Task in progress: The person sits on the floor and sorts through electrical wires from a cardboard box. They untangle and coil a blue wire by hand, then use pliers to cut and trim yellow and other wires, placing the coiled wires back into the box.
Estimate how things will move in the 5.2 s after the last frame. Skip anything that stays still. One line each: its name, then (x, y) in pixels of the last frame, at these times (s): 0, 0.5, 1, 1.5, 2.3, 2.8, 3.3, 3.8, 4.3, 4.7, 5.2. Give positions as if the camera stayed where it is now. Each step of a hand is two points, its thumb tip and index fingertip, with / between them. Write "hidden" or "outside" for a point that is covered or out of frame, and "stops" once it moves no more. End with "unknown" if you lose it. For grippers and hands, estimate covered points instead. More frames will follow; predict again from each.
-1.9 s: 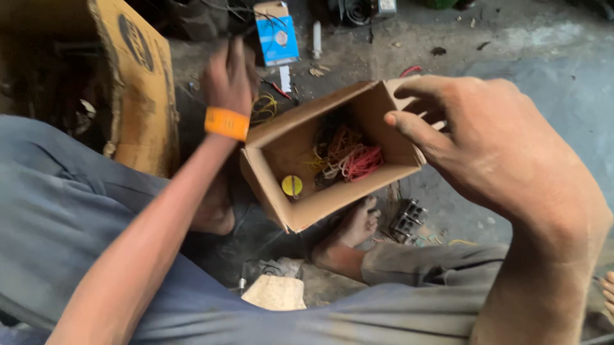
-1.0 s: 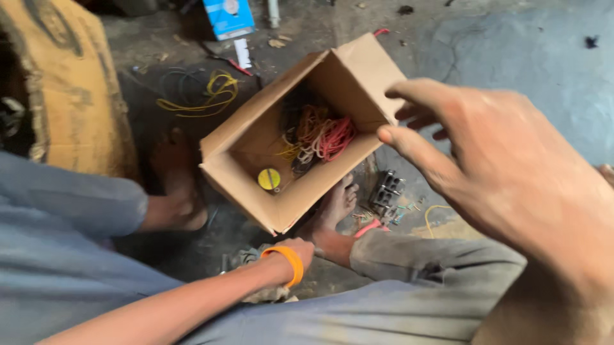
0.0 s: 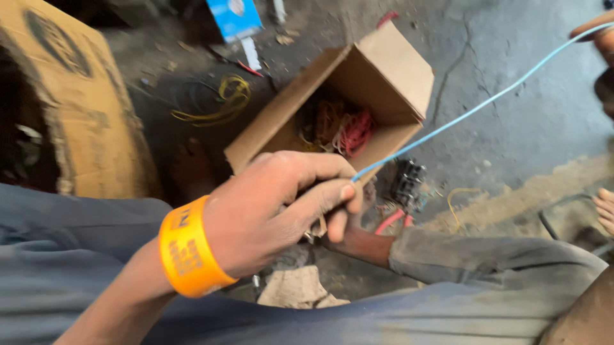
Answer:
light blue wire: (485, 103) hidden hidden hidden (351, 134) (341, 160) (340, 160) (301, 141) (338, 128) (347, 129) (352, 132)
left hand: (346, 190)/(350, 213) (210, 96)/(245, 90) (244, 128)/(263, 122) (198, 123)/(222, 114) (347, 158)/(351, 152) (338, 168)/(340, 182) (343, 167)/(349, 185) (296, 106)/(317, 118) (335, 141)/(349, 148) (344, 157)/(361, 148) (353, 159)/(361, 150)
right hand: (578, 27)/(552, 27) (230, 251)/(233, 254) (244, 143)/(236, 139) (287, 142)/(274, 111) (349, 181)/(357, 165) (355, 177)/(353, 154) (361, 161)/(355, 144) (322, 194)/(319, 164) (332, 171)/(342, 150) (341, 158)/(349, 110) (341, 161)/(341, 124)

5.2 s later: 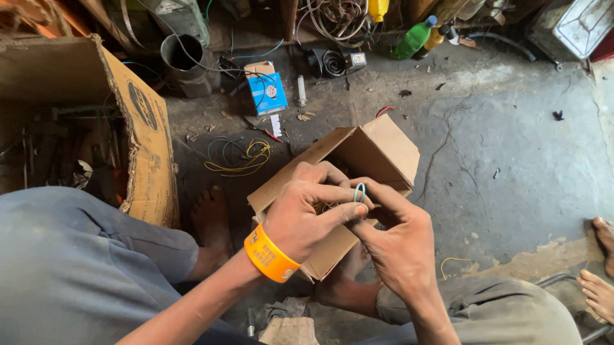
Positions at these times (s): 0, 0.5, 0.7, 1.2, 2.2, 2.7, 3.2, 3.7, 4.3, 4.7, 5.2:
light blue wire: (359, 193) (352, 195) (349, 205) (329, 196) (350, 226) (362, 204) (336, 192) (318, 184) hidden hidden hidden
left hand: (359, 213)/(366, 206) (357, 206)/(351, 182) (357, 217)/(364, 184) (343, 192)/(365, 196) (347, 190)/(377, 216) (355, 212)/(375, 202) (335, 197)/(350, 195) (318, 179)/(320, 171) (328, 234)/(320, 240) (257, 285)/(256, 283) (296, 304)/(295, 299)
right hand: (349, 215)/(350, 187) (347, 210)/(351, 186) (339, 217)/(335, 205) (332, 224)/(326, 218) (363, 209)/(331, 239) (379, 213)/(374, 245) (356, 210)/(340, 248) (431, 181)/(431, 167) (455, 179)/(445, 168) (395, 188)/(395, 175) (376, 199)/(378, 183)

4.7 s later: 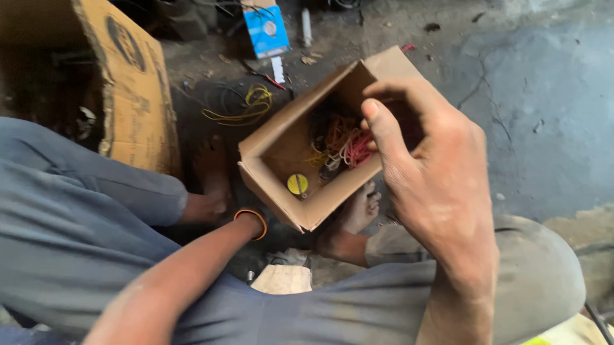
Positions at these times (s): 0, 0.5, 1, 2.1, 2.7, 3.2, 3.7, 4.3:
short light blue wire: hidden hidden (320, 161) (312, 81) (241, 115) hidden hidden (273, 85)
left hand: (262, 233)/(261, 231) (296, 251)/(297, 247) (308, 161)/(316, 171) (256, 55)/(267, 45) (214, 17)/(229, 14) outside outside (311, 64)/(307, 57)
right hand: (374, 106)/(378, 93) (352, 123)/(359, 106) (329, 187)/(324, 165) (339, 145)/(327, 155) (261, 186)/(249, 202) (291, 217)/(295, 203) (428, 144)/(423, 133) (415, 273)/(415, 271)

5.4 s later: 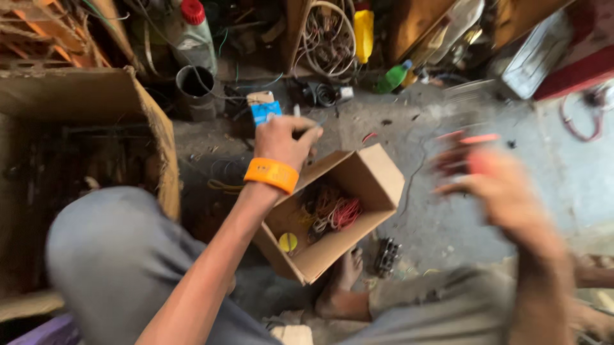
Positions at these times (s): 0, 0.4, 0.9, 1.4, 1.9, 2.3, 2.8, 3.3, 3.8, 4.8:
short light blue wire: (315, 127) (321, 146) (329, 166) (328, 170) (341, 208) (338, 209) (389, 180) (312, 196) (312, 217) (326, 201)
red-handled pliers: (472, 153) (345, 183) (347, 179) (400, 137) (359, 188) (358, 195) (463, 152) (342, 210) (365, 199) (365, 197)
left hand: (319, 130)/(317, 134) (317, 152)/(314, 154) (328, 167)/(326, 168) (327, 175)/(333, 170) (344, 214)/(341, 211) (343, 220)/(338, 228) (345, 206)/(343, 223) (304, 143)/(322, 147) (313, 180)/(302, 181) (317, 178)/(314, 197)
right hand: (458, 184)/(446, 167) (346, 210)/(341, 202) (344, 202)/(342, 186) (393, 154)/(386, 141) (348, 204)/(350, 196) (346, 209)/(351, 205) (436, 160)/(445, 152) (328, 220)/(328, 212) (349, 213)/(350, 200) (341, 213)/(346, 196)

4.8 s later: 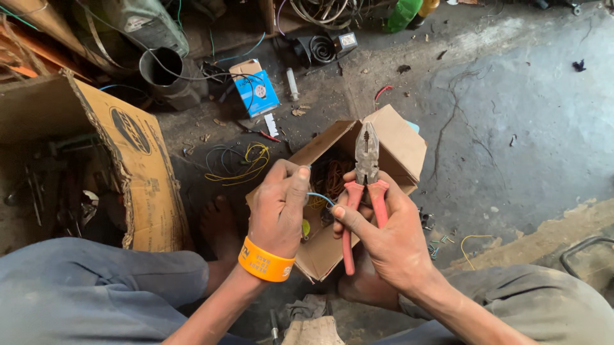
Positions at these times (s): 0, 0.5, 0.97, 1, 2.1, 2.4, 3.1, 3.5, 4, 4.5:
short light blue wire: (319, 196) (301, 197) hidden hidden hidden hidden hidden hidden hidden hidden
red-handled pliers: (366, 188) (353, 193) (388, 169) (390, 168) (494, 103) (465, 85) (378, 100) (404, 68) (439, 78) (431, 86)
long yellow wire: (247, 164) (247, 164) (247, 164) (247, 164) (247, 164) (247, 164) (267, 156) (259, 0) (304, 51) (262, 180)
left hand: (303, 172)/(306, 192) (320, 183)/(331, 204) (276, 162)/(270, 206) (275, 161)/(269, 207) (312, 187)/(310, 184) (250, 148)/(249, 152) (267, 127)/(264, 137) outside/(261, 7) outside (380, 119)/(372, 135)
right hand: (339, 210)/(346, 185) (328, 212)/(338, 193) (378, 169)/(369, 162) (382, 167)/(372, 160) (491, 103)/(469, 88) (462, 90)/(455, 91) (375, 100)/(364, 98) (407, 69)/(390, 60) (441, 78)/(427, 64) (402, 107)/(402, 81)

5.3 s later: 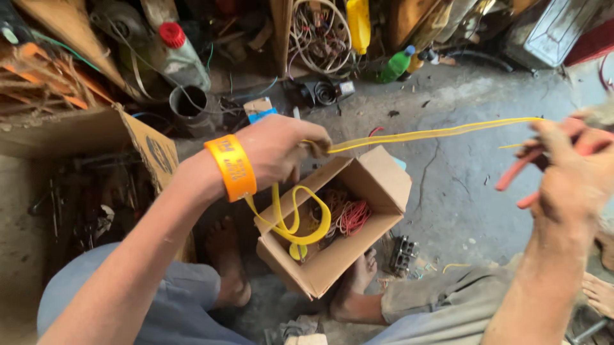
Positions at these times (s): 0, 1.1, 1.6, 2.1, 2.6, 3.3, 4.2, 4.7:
red-handled pliers: (579, 139) (417, 168) (475, 148) (372, 211) (433, 183) (443, 177) (387, 198) (352, 214)
long yellow wire: (321, 163) (371, 213) (404, 199) (320, 200) (413, 230) (398, 231) (340, 167) (297, 140)
left hand: (300, 159)/(317, 151) (375, 173)/(369, 182) (376, 240)/(356, 271) (299, 115)/(311, 117) (393, 235)/(414, 256) (390, 238)/(421, 238) (353, 172)/(372, 157) (331, 144)/(340, 128)
right hand: (543, 129)/(570, 123) (396, 172)/(403, 161) (448, 146)/(453, 144) (343, 213)/(345, 213) (402, 180)/(411, 172) (410, 172)/(418, 168) (382, 190)/(380, 184) (362, 242)/(336, 210)

